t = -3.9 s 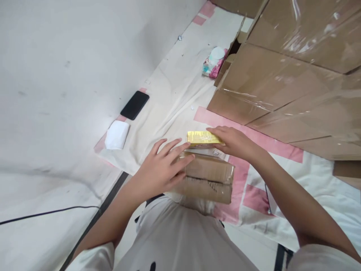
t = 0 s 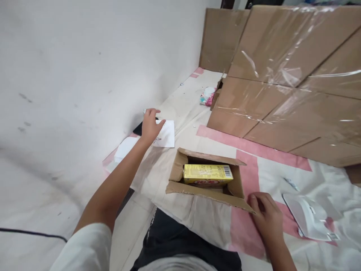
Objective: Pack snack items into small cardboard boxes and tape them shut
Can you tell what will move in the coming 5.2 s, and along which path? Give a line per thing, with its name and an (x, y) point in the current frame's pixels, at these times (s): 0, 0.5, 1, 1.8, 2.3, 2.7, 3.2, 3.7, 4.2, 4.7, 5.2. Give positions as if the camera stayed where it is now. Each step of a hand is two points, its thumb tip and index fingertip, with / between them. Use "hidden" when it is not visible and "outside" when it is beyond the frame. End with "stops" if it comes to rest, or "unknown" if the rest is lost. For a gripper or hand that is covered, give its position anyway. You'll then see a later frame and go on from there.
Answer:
small brown cardboard box: (209, 181) (207, 183) (204, 180) (202, 178) (208, 175) (219, 176) (241, 179) stops
left hand: (165, 119)/(161, 114) (191, 179)/(194, 170) (186, 178)/(183, 170) (170, 194)/(187, 163) unknown
right hand: (252, 196)/(250, 199) (246, 197)/(237, 186) (233, 192)/(235, 192) (244, 189)/(229, 172) (229, 194)/(241, 163) (325, 218)/(323, 202) (334, 217)/(326, 227) (337, 241)/(336, 256) (326, 237)/(324, 250) (338, 249)/(330, 262) (333, 251)/(314, 255)

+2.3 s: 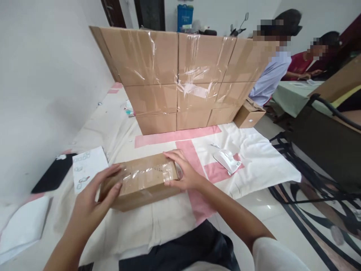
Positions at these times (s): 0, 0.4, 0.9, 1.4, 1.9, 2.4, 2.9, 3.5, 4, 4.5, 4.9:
small brown cardboard box: (144, 181) (158, 174) (174, 165) (174, 165) (174, 165) (174, 165) (174, 165) (174, 165) (182, 170) (158, 167) (172, 154)
right hand: (164, 185)/(162, 153) (223, 157)/(221, 148) (233, 152)/(233, 160) (238, 165)/(242, 173) (236, 166)/(238, 174) (240, 169)/(242, 179) (238, 172)/(235, 181) (242, 173)/(237, 176) (216, 175)/(217, 163) (184, 173)/(185, 138) (190, 158)/(197, 130)

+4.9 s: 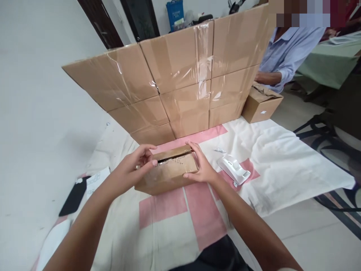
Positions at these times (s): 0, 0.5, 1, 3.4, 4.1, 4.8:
small brown cardboard box: (169, 170) (168, 170) (168, 169) (167, 166) (155, 171) (155, 171)
white sticker sheet: (98, 182) (98, 182) (98, 182) (103, 187) (118, 190) (119, 196)
strip of clear tape: (161, 162) (174, 162) (171, 160) hidden hidden hidden
left hand: (158, 161)/(158, 152) (167, 162)/(171, 153) (164, 159)/(168, 152) (104, 179)/(97, 175) (116, 186)/(110, 177) (120, 188)/(110, 179)
right hand: (183, 178)/(188, 142) (182, 178)/(186, 143) (181, 179)/(184, 145) (179, 174)/(182, 144) (160, 209)/(148, 209) (121, 183)/(123, 174)

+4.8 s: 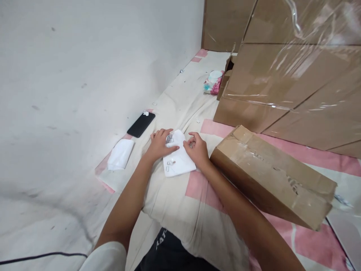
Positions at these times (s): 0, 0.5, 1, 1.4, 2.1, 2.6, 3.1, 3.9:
white sticker sheet: (178, 154) (186, 163) (185, 159) stops
left hand: (178, 146)/(173, 131) (184, 149)/(185, 139) (184, 144)/(184, 140) (185, 145)/(184, 141) (183, 141)/(184, 141) (183, 143)/(182, 142) (180, 140)/(180, 141) (179, 138)/(178, 140)

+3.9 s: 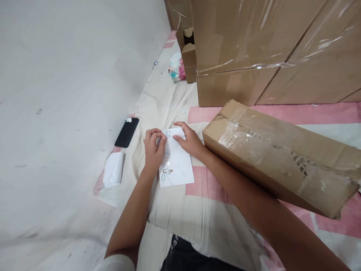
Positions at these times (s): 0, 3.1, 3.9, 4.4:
small brown cardboard box: (279, 157) (279, 157) (251, 155) (254, 158)
small white sticker: hidden (288, 224) (290, 207) hidden
right hand: (175, 135)/(172, 125) (296, 230)/(293, 215) (293, 211)/(300, 190) (288, 195)/(308, 193)

